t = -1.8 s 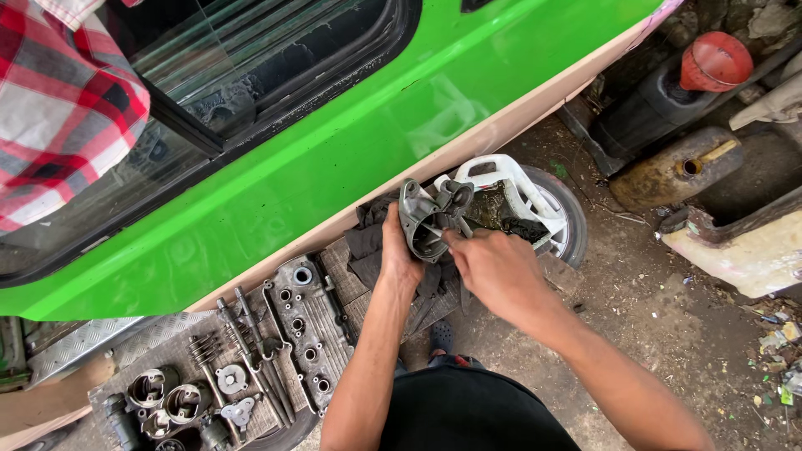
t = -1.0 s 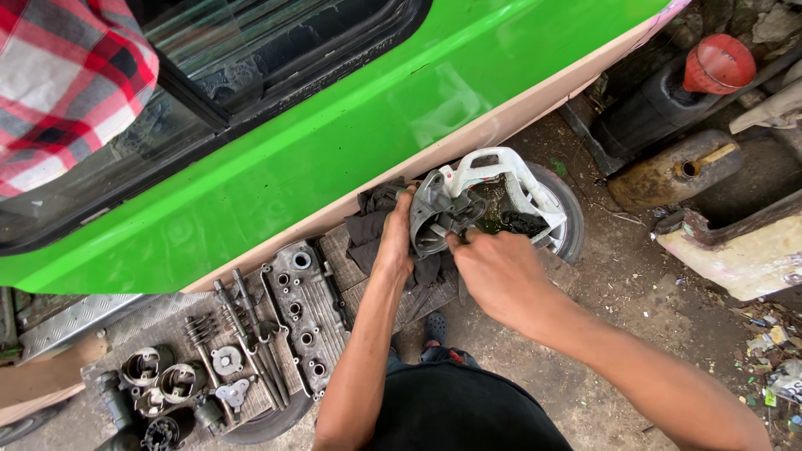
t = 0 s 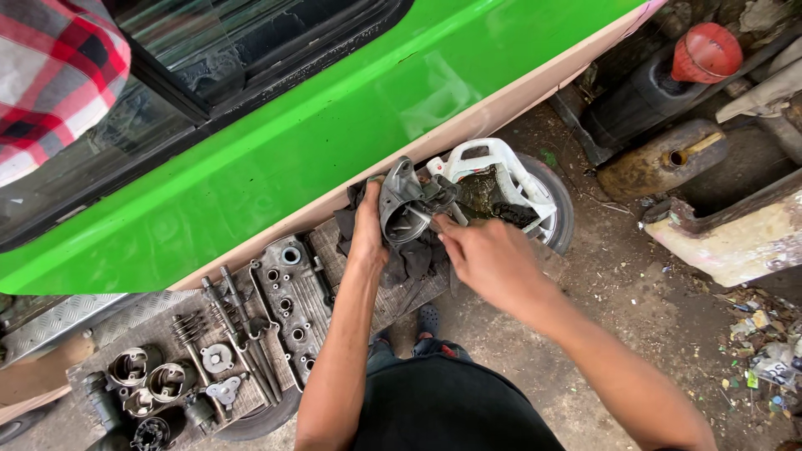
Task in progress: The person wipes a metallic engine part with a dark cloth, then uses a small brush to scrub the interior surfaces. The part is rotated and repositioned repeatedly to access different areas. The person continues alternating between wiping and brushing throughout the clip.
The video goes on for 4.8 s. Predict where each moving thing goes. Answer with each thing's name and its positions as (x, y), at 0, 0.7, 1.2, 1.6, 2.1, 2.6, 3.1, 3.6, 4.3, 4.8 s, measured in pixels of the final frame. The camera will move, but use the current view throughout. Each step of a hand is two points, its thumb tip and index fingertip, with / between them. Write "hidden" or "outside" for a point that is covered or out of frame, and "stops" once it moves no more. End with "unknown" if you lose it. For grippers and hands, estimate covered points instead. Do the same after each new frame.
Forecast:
small thin scrubbing tool: (431, 220) (423, 238) (424, 225) (431, 231) (420, 233) (428, 225) (417, 223) (423, 239) (419, 229) (410, 241)
left hand: (375, 181)/(401, 179) (380, 181)/(402, 180) (376, 181)/(400, 183) (365, 178)/(391, 180) (364, 181)/(385, 180) (370, 185)/(394, 185) (369, 186)/(394, 188) (371, 189)/(394, 189) (363, 188)/(389, 186) (368, 191)/(393, 195)
right hand: (443, 237)/(441, 230) (434, 253)/(433, 236) (432, 237)/(433, 228) (437, 232)/(430, 224) (430, 245)/(426, 242) (439, 238)/(437, 229) (426, 233)/(432, 231) (436, 246)/(438, 254) (433, 239)/(434, 242) (423, 247)/(424, 252)

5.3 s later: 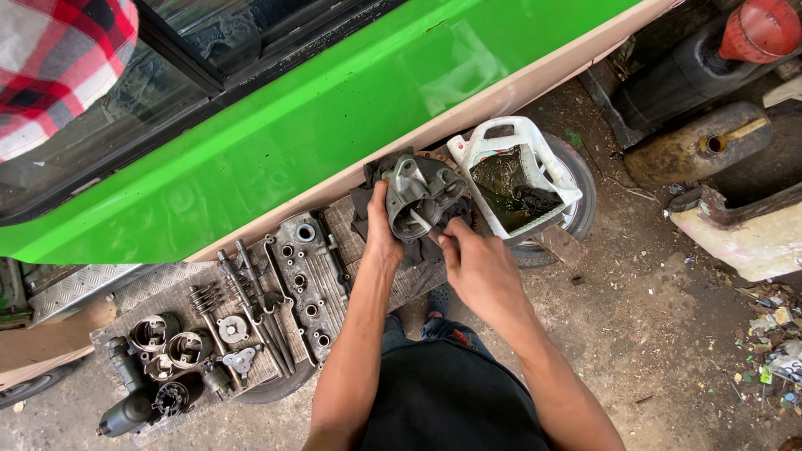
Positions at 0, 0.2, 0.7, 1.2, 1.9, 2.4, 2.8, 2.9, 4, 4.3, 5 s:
gray metal engine housing: (419, 197) (419, 197) (416, 196) (400, 192) (419, 182) (418, 188) (418, 197) (421, 197) (408, 217) stops
small thin scrubbing tool: (434, 232) (434, 235) (429, 237) (436, 226) (453, 227) (452, 233) (449, 232) (449, 229) (434, 236) (438, 229) (443, 223)
left hand: (382, 179)/(407, 178) (384, 180)/(406, 179) (379, 182)/(409, 184) (363, 183)/(401, 180) (376, 171)/(410, 181) (375, 182)/(395, 171) (379, 195)/(400, 185) (381, 195)/(399, 185) (379, 195)/(411, 199) (373, 189)/(408, 191) (377, 188)/(409, 192)
right hand: (445, 241)/(444, 245) (444, 241)/(444, 245) (440, 234)/(444, 241) (457, 230)/(449, 233) (469, 239)/(463, 233) (464, 250)/(466, 236) (456, 246)/(457, 233) (458, 246)/(458, 231) (445, 244)/(447, 247) (451, 241)/(451, 229) (453, 228)/(457, 229)

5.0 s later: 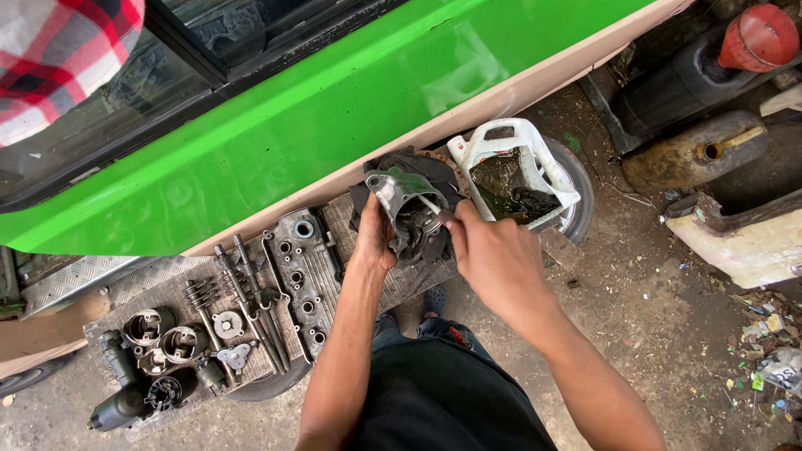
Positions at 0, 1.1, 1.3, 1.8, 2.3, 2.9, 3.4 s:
gray metal engine housing: (407, 208) (407, 206) (401, 198) (391, 197) (398, 206) (400, 203) (400, 197)
small thin scrubbing tool: (442, 215) (430, 217) (427, 212) (422, 206) (429, 224) (419, 228) (429, 219)
left hand: (377, 182)/(409, 188) (383, 175)/(412, 181) (372, 171)/(404, 176) (363, 171)/(388, 178) (369, 178)/(399, 186) (363, 180)/(393, 181) (365, 176)/(396, 176)
right hand: (453, 221)/(456, 222) (442, 220)/(448, 228) (436, 213)/(446, 225) (432, 216)/(440, 199) (439, 230)/(444, 232) (430, 239)/(429, 240) (442, 236)/(445, 226)

